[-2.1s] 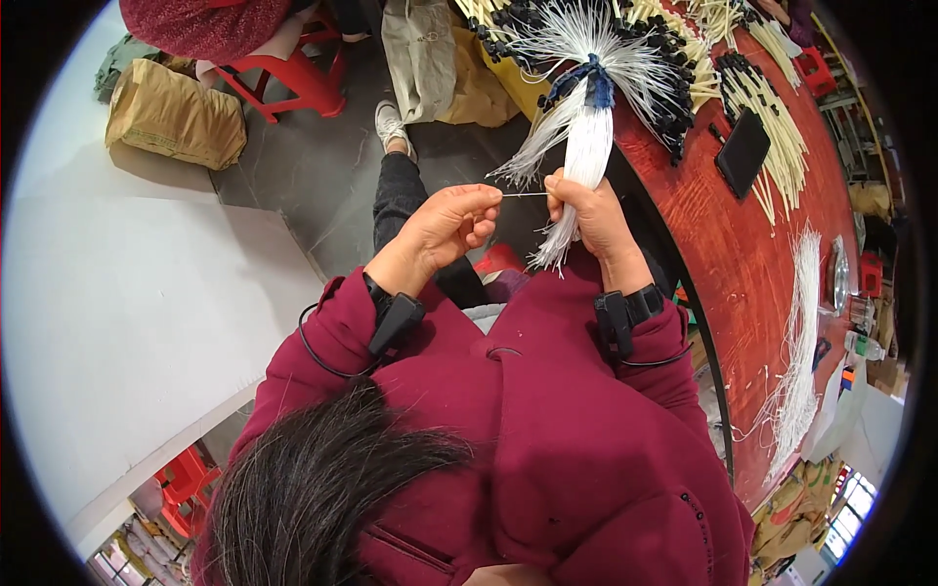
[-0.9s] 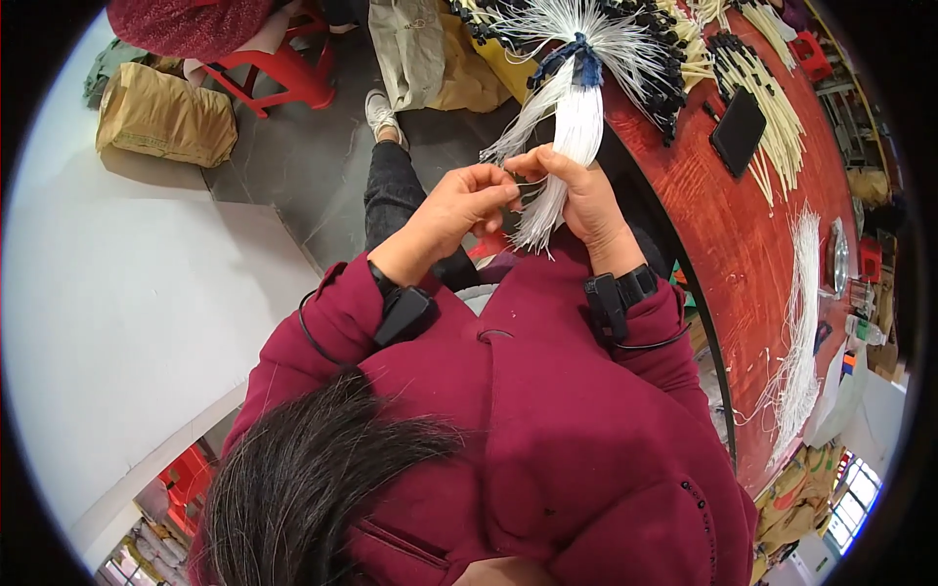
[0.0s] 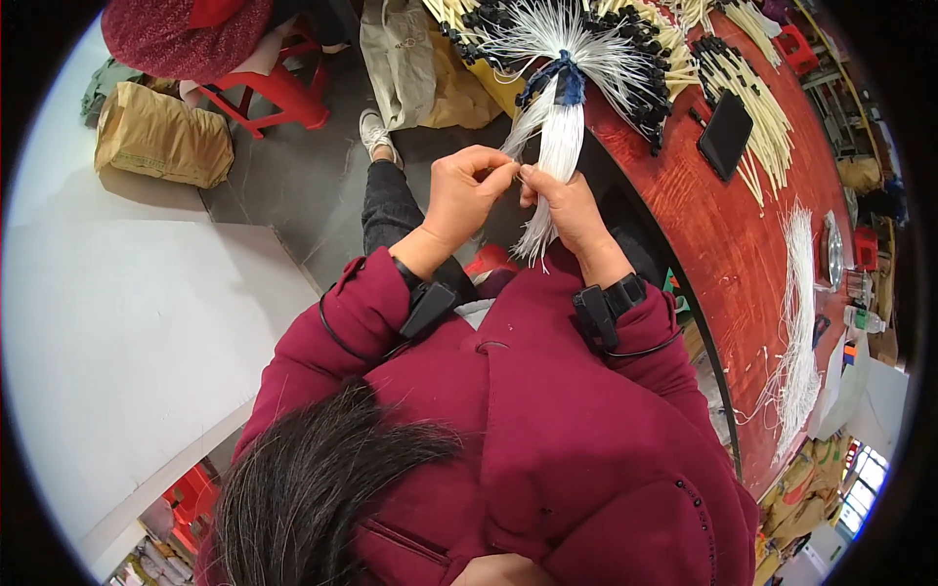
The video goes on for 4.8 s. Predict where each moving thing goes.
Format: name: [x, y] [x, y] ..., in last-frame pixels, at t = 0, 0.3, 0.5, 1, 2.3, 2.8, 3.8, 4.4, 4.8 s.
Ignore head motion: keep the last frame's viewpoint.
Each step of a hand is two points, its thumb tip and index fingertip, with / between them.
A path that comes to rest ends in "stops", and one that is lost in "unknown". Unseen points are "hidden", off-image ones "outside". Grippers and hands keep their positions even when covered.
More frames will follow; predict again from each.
left hand: [514, 166]/[514, 171] [507, 195]/[509, 185] [509, 193]/[510, 184] [516, 189]/[509, 191] [498, 181]/[501, 190] [492, 184]/[497, 192] [485, 179]/[484, 187] [474, 187]/[475, 193] [476, 172]/[480, 183]
right hand: [529, 169]/[524, 178] [525, 172]/[524, 187] [525, 171]/[526, 188] [525, 170]/[522, 186] [528, 173]/[531, 192] [528, 174]/[532, 192] [528, 175]/[533, 190] [536, 177]/[541, 187] [539, 175]/[544, 184]

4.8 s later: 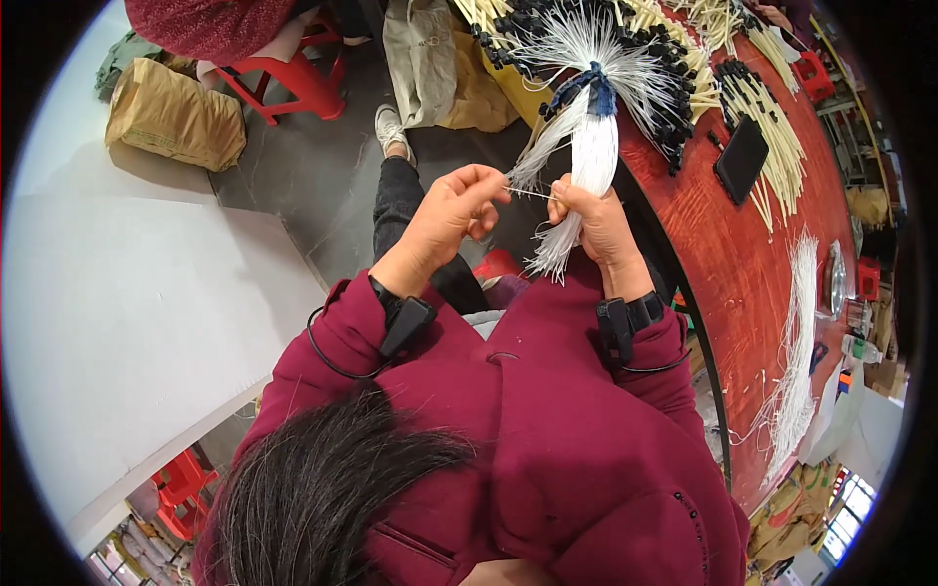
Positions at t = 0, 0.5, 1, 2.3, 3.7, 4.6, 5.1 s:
left hand: [496, 178]/[498, 189] [479, 188]/[475, 199] [534, 239]/[531, 238] [512, 196]/[509, 192] [503, 189]/[502, 191] [493, 177]/[495, 190] [489, 196]/[491, 208]
right hand: [558, 186]/[561, 195] [556, 179]/[556, 189] [559, 181]/[541, 188] [543, 183]/[538, 195] [544, 186]/[542, 201] [549, 187]/[550, 197] [549, 189]/[555, 199]

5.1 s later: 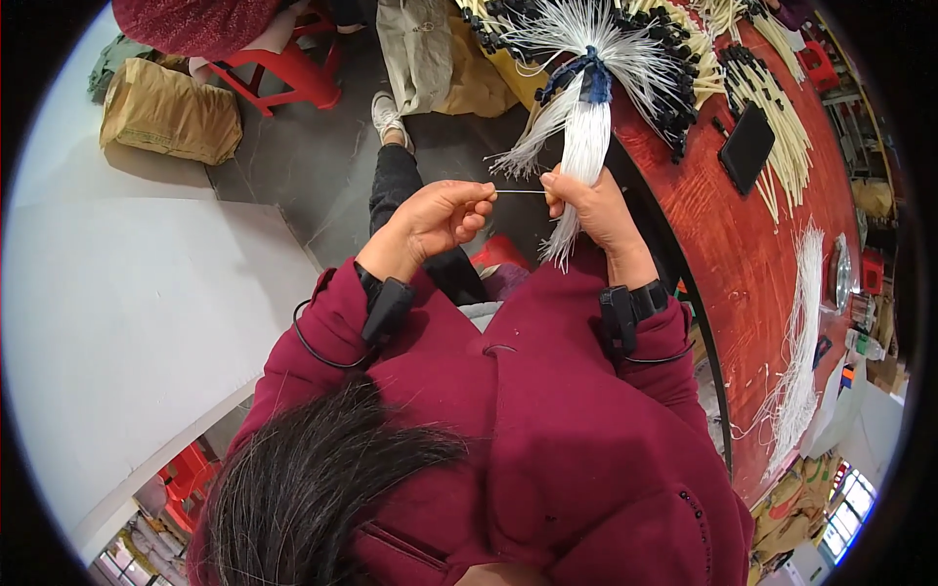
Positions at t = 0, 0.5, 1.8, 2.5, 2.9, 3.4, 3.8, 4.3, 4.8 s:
left hand: [486, 184]/[488, 197] [481, 180]/[484, 194] [450, 154]/[452, 159] [519, 227]/[524, 224] [515, 224]/[518, 228] [533, 174]/[538, 165] [524, 192]/[523, 188] [532, 193]/[524, 194] [514, 169]/[511, 172]
right hand: [549, 177]/[554, 187] [550, 178]/[553, 188] [552, 168]/[543, 177] [550, 167]/[540, 174] [549, 166]/[540, 179] [547, 172]/[542, 185] stops

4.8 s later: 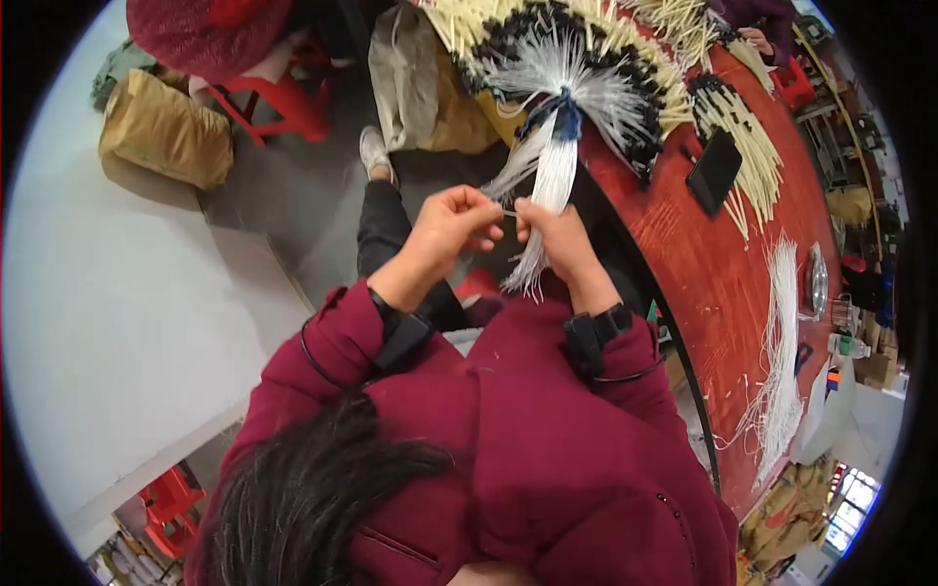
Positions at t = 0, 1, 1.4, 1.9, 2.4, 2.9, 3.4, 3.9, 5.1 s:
left hand: [495, 204]/[492, 207] [486, 205]/[486, 221] [480, 211]/[482, 226] [479, 212]/[476, 223] [476, 204]/[476, 216] [484, 225]/[481, 236] [515, 253]/[510, 253] [504, 241]/[500, 247] [507, 174]/[510, 177]

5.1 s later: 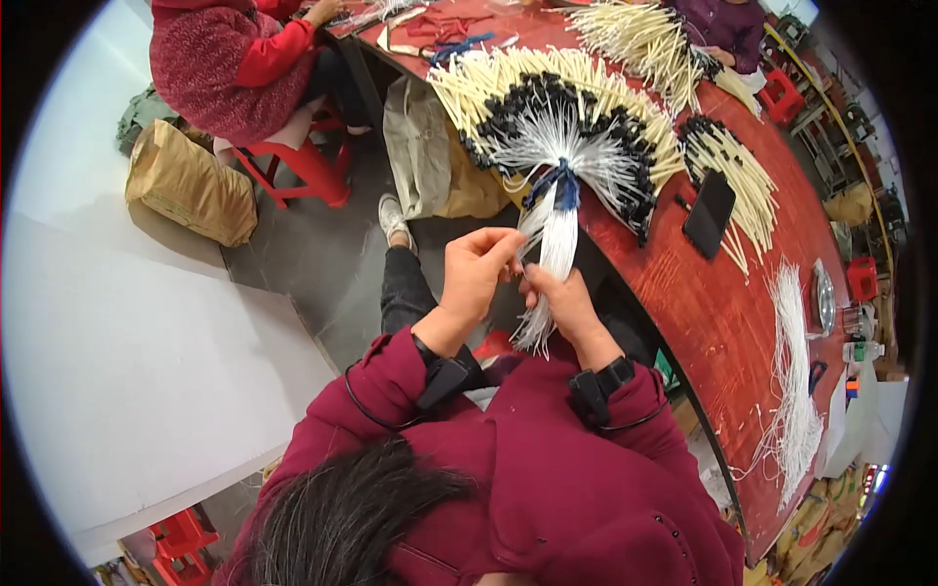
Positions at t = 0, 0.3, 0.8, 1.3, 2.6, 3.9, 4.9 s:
left hand: [512, 244]/[516, 246] [497, 291]/[492, 286] [501, 288]/[493, 289] [492, 281]/[492, 286] [467, 272]/[470, 281] [459, 280]/[457, 286] [509, 320]/[507, 330]

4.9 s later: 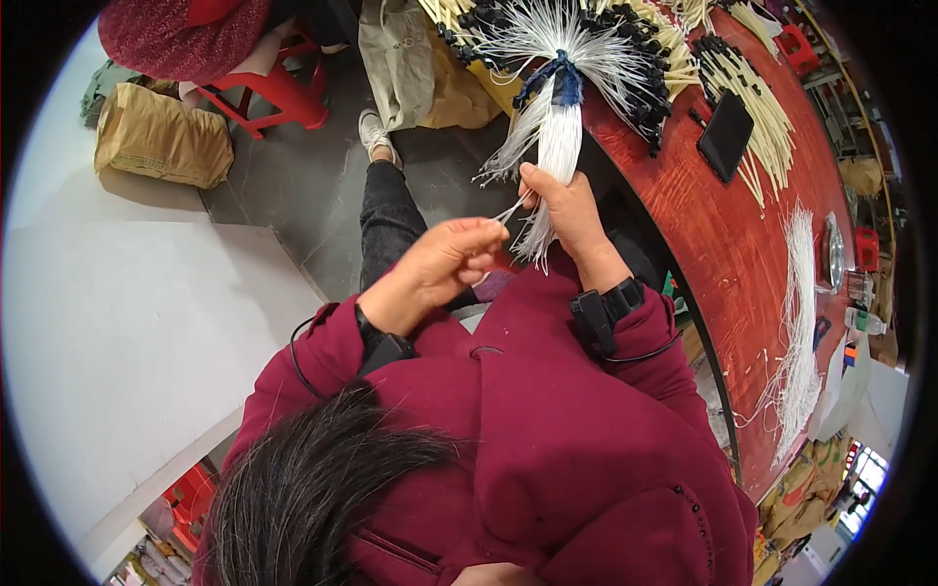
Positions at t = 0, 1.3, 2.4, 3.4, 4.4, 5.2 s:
left hand: [500, 231]/[499, 243] [513, 187]/[512, 186] [517, 189]/[510, 192] [484, 177]/[493, 195] [484, 196]/[487, 213] [487, 198]/[483, 210]

